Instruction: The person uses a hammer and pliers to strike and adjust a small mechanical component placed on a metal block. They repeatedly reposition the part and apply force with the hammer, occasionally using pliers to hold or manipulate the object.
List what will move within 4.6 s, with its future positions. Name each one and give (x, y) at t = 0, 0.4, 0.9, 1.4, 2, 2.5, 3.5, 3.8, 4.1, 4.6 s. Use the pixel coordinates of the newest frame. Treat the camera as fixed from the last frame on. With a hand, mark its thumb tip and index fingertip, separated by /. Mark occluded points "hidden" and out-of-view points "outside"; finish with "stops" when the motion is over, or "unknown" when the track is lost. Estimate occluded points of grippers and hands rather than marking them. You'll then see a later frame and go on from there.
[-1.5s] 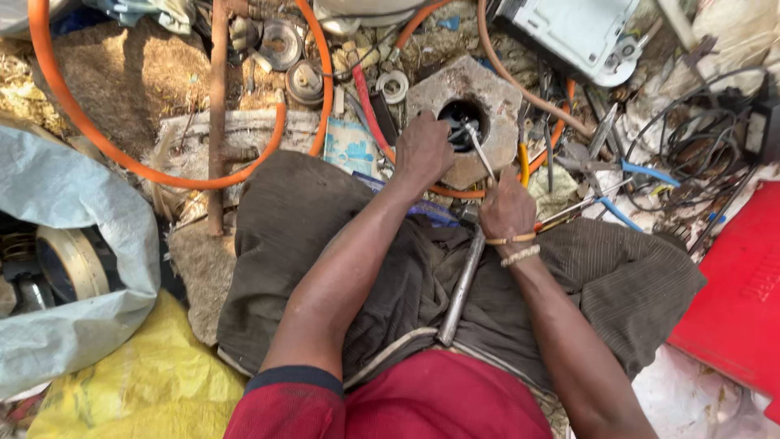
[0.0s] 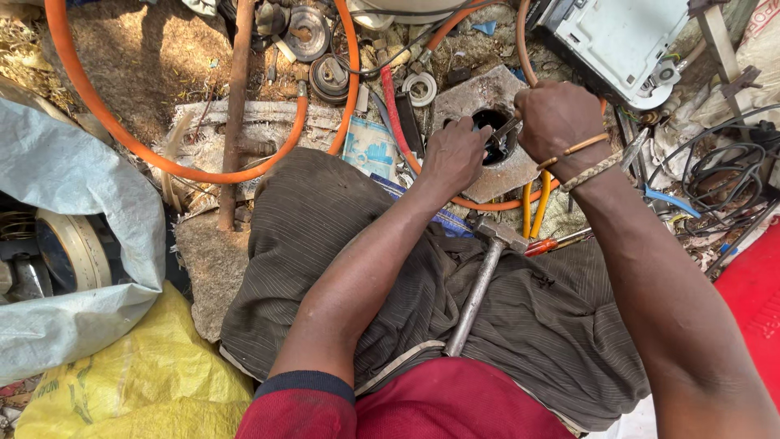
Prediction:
small silver wrench: (507, 127) (510, 119) (493, 122) (521, 127) (524, 148) (547, 188) (578, 188) (575, 219) (573, 221) (558, 246)
black mechanical valve component: (490, 141) (494, 140) (497, 143) (496, 141) (494, 143) (495, 143) (514, 196) (517, 191) (510, 196) (525, 204)
thin bent metal pipe with nut: hidden hidden hidden hidden hidden hidden (538, 227) (524, 240) (498, 256) (422, 293)
left hand: (481, 150)/(485, 132) (477, 145)/(481, 132) (480, 154)/(478, 149) (490, 150)/(484, 136) (492, 149)/(480, 146) (490, 146)/(485, 141) (500, 202)/(501, 182) (526, 188)/(510, 150) (524, 191)/(502, 125) (575, 207)/(539, 174)
right hand: (530, 120)/(534, 117) (528, 102)/(536, 105) (492, 87)/(501, 86) (546, 111)/(552, 113) (554, 154)/(556, 155) (572, 196)/(573, 196) (565, 215)/(545, 198) (556, 236)/(542, 220) (592, 244)/(595, 232) (573, 264)/(585, 254)

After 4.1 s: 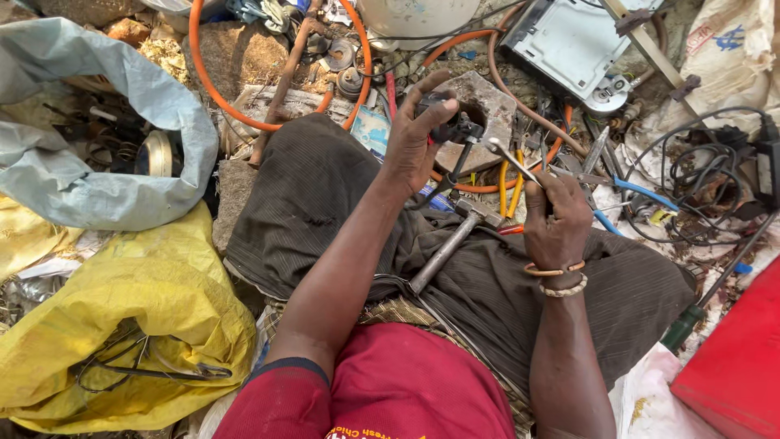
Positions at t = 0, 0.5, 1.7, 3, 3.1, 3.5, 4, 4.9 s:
small silver wrench: (516, 163) (497, 175) (486, 158) (475, 172) (477, 173) (464, 187) (482, 183) hidden
black mechanical valve component: (451, 124) (459, 126) (457, 132) (458, 151) (460, 152) (445, 151) (450, 147) (459, 160)
thin bent metal pipe with nut: (446, 182) (379, 200) (438, 184) hidden hidden hidden hidden hidden
left hand: (451, 106)/(444, 74) (491, 120)/(471, 106) (466, 117)/(458, 112) (460, 139)/(447, 110) (460, 138)/(449, 111) (446, 145)/(444, 135) (449, 138)/(442, 132) (455, 147)/(447, 144)
right hand: (533, 183)/(537, 176) (511, 193)/(521, 185) (493, 175)/(497, 167) (480, 182)/(500, 196) (481, 180)/(500, 196) (460, 192)/(475, 198) (494, 186)/(495, 177) (459, 192)/(466, 193)

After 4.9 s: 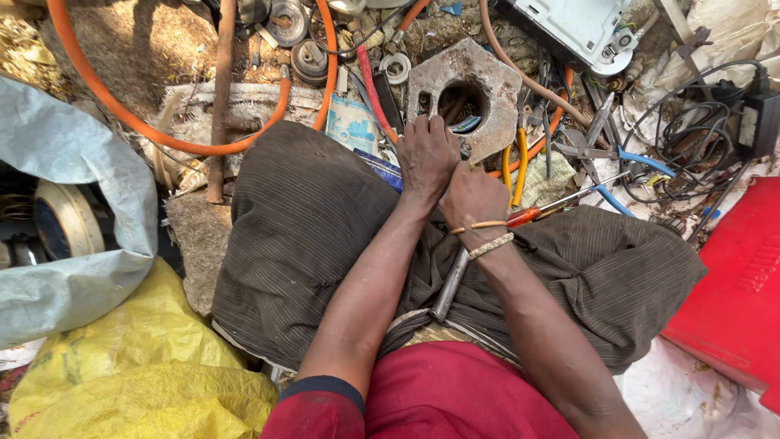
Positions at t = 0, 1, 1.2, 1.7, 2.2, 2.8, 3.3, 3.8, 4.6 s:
small silver wrench: hidden (502, 168) (511, 171) (532, 179) (517, 212) (486, 199) (533, 194) (495, 211) hidden
black mechanical valve component: (456, 146) (478, 118) (504, 178) (466, 177) (480, 160) (469, 151) (464, 129) (465, 127) (447, 128)
thin bent metal pipe with nut: hidden (454, 187) (499, 283) (393, 241) (465, 218) (454, 199) (452, 200) (504, 180) (508, 189)
left hand: (450, 132)/(439, 128) (465, 83)/(460, 93) (521, 140)/(523, 157) (498, 137)/(500, 152) (483, 107)/(468, 120) (459, 103)/(448, 114) (463, 96)/(460, 114) (429, 96)/(446, 116) (409, 103)/(433, 113)
right hand: (459, 183)/(466, 181) (507, 188)/(512, 172) (545, 178)/(545, 184) (548, 196)/(540, 194) (533, 233)/(545, 221) (500, 219)/(502, 213) (542, 188)/(542, 185) (495, 205)/(502, 206) (543, 205)/(529, 173)

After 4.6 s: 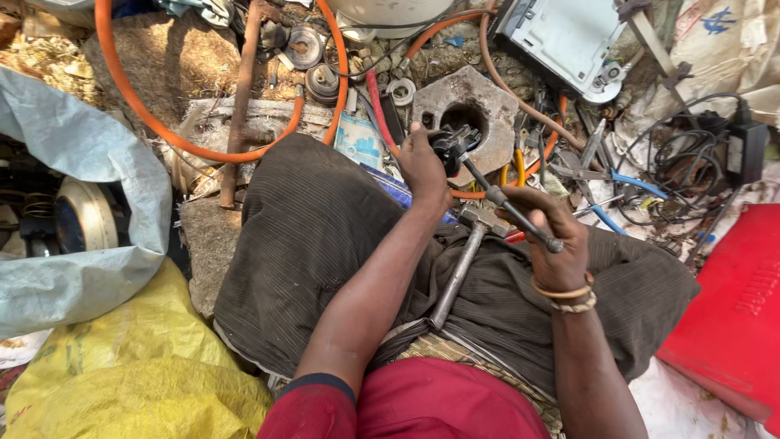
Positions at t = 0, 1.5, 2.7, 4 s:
black mechanical valve component: (448, 148) (488, 148) (475, 142) (482, 150)
thin bent metal pipe with nut: (506, 204) (539, 185) (521, 190) (529, 188)
left hand: (413, 123)/(436, 133) (477, 129)/(482, 128) (458, 120)/(470, 132) (459, 124)/(460, 146)
right hand: (538, 216)/(525, 187) (535, 190)/(521, 187) (529, 201)/(534, 191) (536, 206)/(549, 192)

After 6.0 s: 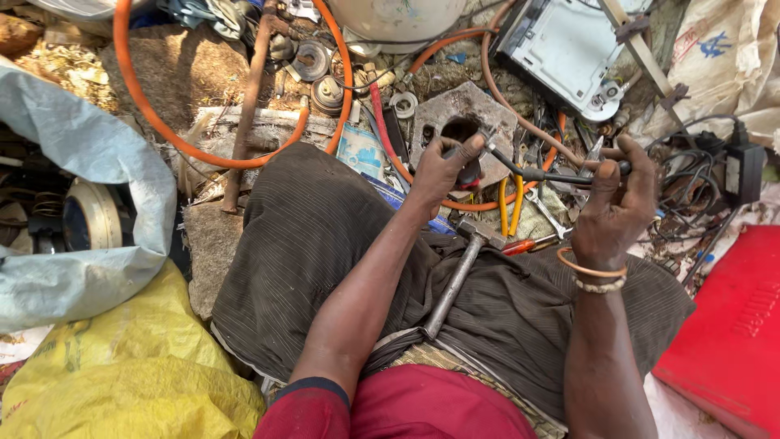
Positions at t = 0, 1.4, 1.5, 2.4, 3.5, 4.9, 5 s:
black mechanical valve component: (468, 159) (466, 174) (460, 173) (421, 149) (403, 176) (436, 310) (403, 358)
thin bent metal pipe with nut: (548, 176) (531, 209) (532, 195) (488, 166) (576, 179) hidden hidden
left hand: (475, 140)/(464, 148) (466, 180)/(450, 152) (462, 173)/(446, 147) (412, 141)/(420, 131) (415, 156)/(395, 157) (442, 292)/(430, 287) (409, 332)/(402, 323)
right hand: (609, 163)/(620, 145) (570, 169)/(552, 177) (558, 168)/(533, 177) (512, 203)/(492, 191) (613, 178)/(656, 165) (660, 170)/(653, 169) (641, 178)/(636, 176)

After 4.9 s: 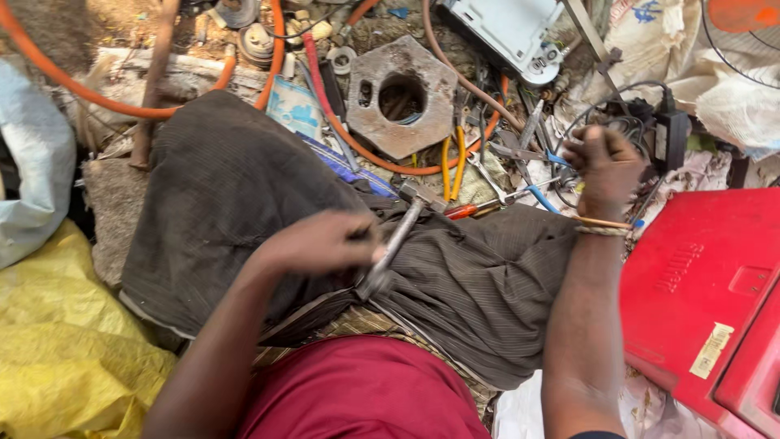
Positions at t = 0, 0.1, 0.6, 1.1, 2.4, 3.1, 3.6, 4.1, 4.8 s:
black mechanical valve component: (369, 271) (334, 320) (269, 369) (305, 266) (378, 104) (353, 106) (357, 99) (348, 99) (351, 96)
long screwdriver with orange handle: (500, 201) (500, 201) (500, 201) (489, 205) (551, 168) (454, 169) (442, 187) (413, 209) (423, 205)
left hand: (374, 251)/(365, 249) (339, 293)/(335, 285) (271, 334)/(278, 327) (295, 244)/(314, 232) (369, 99)/(371, 82) (353, 100)/(352, 94) (342, 78)/(355, 82) (321, 69)/(344, 80) (327, 70)/(347, 83)
right hand: (592, 131)/(585, 130) (576, 141)/(572, 140) (562, 189)/(558, 185) (455, 214)/(459, 203) (553, 196)/(558, 175) (456, 231)/(471, 197) (470, 246)/(487, 225) (445, 259)/(458, 235) (458, 256)/(468, 232)

